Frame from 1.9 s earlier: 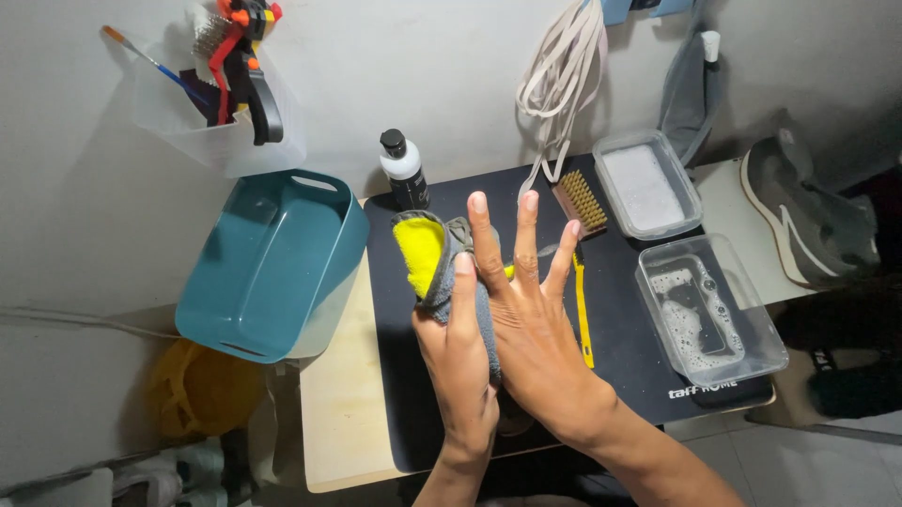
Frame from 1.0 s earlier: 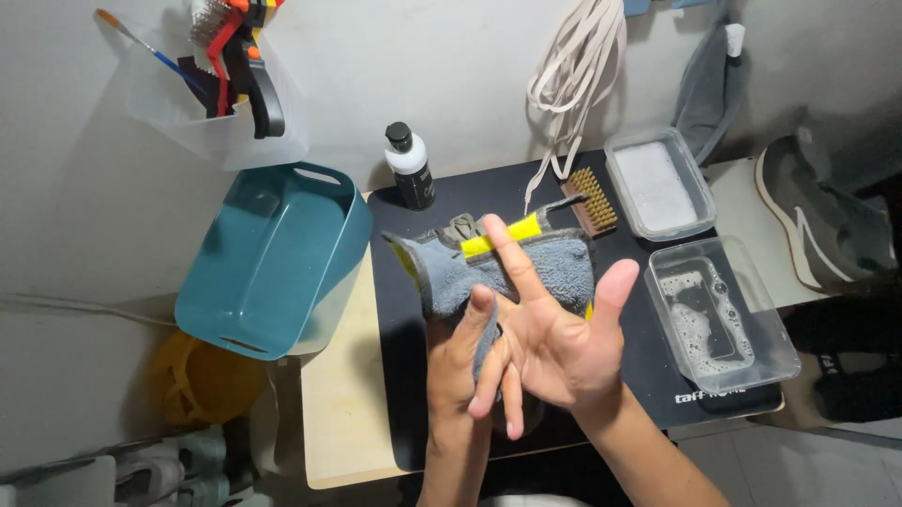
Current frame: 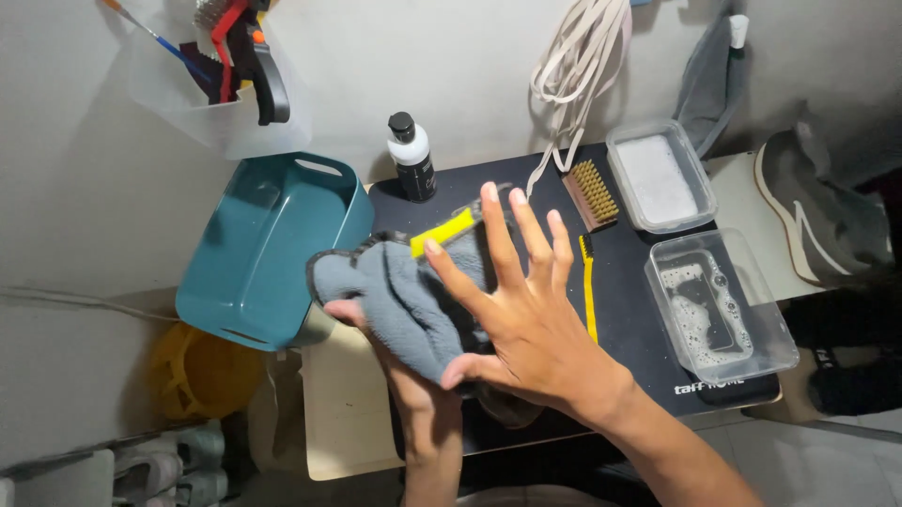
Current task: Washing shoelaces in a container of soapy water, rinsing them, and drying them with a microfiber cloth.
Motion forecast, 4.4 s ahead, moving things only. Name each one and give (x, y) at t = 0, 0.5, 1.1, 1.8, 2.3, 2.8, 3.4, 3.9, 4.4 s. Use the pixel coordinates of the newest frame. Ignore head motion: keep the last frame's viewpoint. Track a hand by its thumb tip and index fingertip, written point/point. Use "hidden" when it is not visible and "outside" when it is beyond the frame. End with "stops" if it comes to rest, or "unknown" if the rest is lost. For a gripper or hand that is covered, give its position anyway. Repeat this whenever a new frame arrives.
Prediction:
gray and yellow microfiber cloth: (416, 296) (425, 292) (466, 301) (455, 308) (424, 296) (458, 296) (456, 252) (448, 283) (586, 258)
left hand: (419, 293)/(424, 280) (440, 318)/(393, 276) (453, 282)/(457, 252) (404, 311)/(437, 252) (366, 280)/(388, 244) (383, 277)/(438, 218) (370, 259)/(417, 209) (390, 285)/(428, 234) (585, 318)/(557, 223)
right hand: (443, 393)/(424, 258) (471, 434)/(438, 291) (660, 329)/(529, 205) (638, 245)/(525, 193) (586, 233)/(457, 233) (468, 385)/(424, 245) (678, 309)/(481, 306) (585, 257)/(508, 220) (600, 280)/(562, 199)

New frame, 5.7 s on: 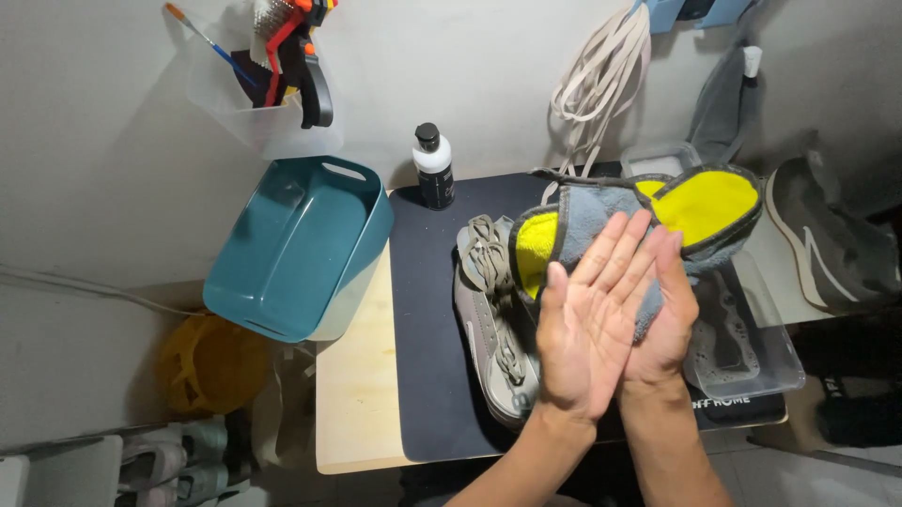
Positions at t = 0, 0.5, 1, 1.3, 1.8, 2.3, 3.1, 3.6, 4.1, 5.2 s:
gray and yellow microfiber cloth: (627, 225) (563, 264) (594, 229) (555, 270) (574, 256) (632, 366) (556, 287) (720, 257) (674, 278) (602, 210)
left hand: (553, 263)/(624, 216) (476, 242)/(524, 186) (483, 231)/(487, 120) (451, 189)/(461, 131) (548, 264)/(556, 229) (631, 328)/(647, 309) (516, 279)/(549, 218) (442, 293)/(499, 242) (583, 268)/(580, 283) (501, 229)/(469, 152)
right hand: (680, 242)/(645, 219) (558, 277)/(526, 275) (575, 275)/(554, 231) (552, 322)/(539, 287) (820, 323)/(749, 119) outside (593, 319)/(579, 292) (883, 209)/(813, 165) (812, 176)/(770, 157) (672, 203)/(674, 134)

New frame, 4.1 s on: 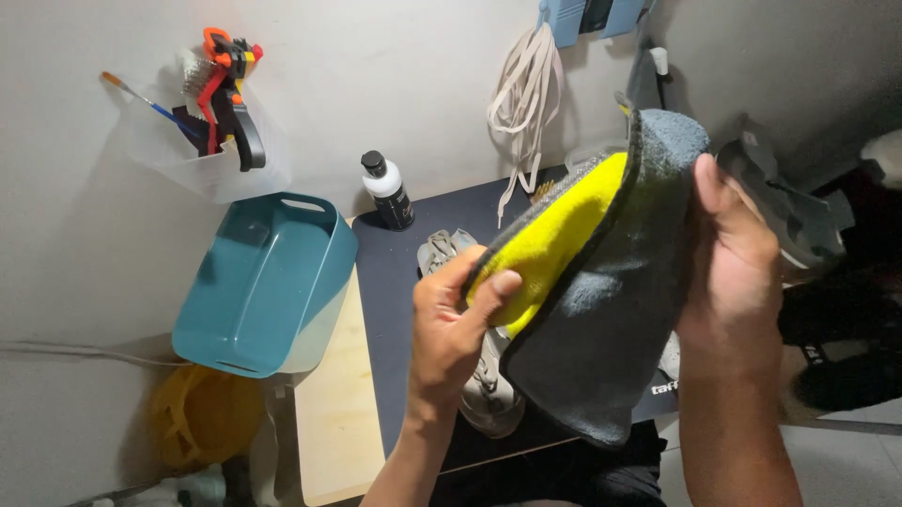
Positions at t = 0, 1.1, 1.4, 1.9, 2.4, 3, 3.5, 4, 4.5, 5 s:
gray and yellow microfiber cloth: (599, 275) (539, 217) (531, 219) (523, 219) (542, 204) (543, 241) (550, 229) (523, 216) (530, 246) (568, 176)
left hand: (513, 276)/(517, 289) (450, 246)/(412, 177) (437, 242)/(374, 157) (409, 220)/(404, 181) (405, 248)/(372, 176) (366, 212)/(380, 208) (325, 222)/(335, 212) (440, 228)/(455, 219) (497, 235)/(493, 202) (450, 177)/(448, 142)
right hand: (704, 167)/(669, 153) (599, 204)/(595, 140) (634, 199)/(625, 123) (638, 209)/(677, 106) (673, 199)/(691, 110) (723, 245)/(693, 189) (756, 207)/(771, 213) (612, 259)/(586, 203) (594, 257)/(606, 164) (604, 150)/(610, 117)

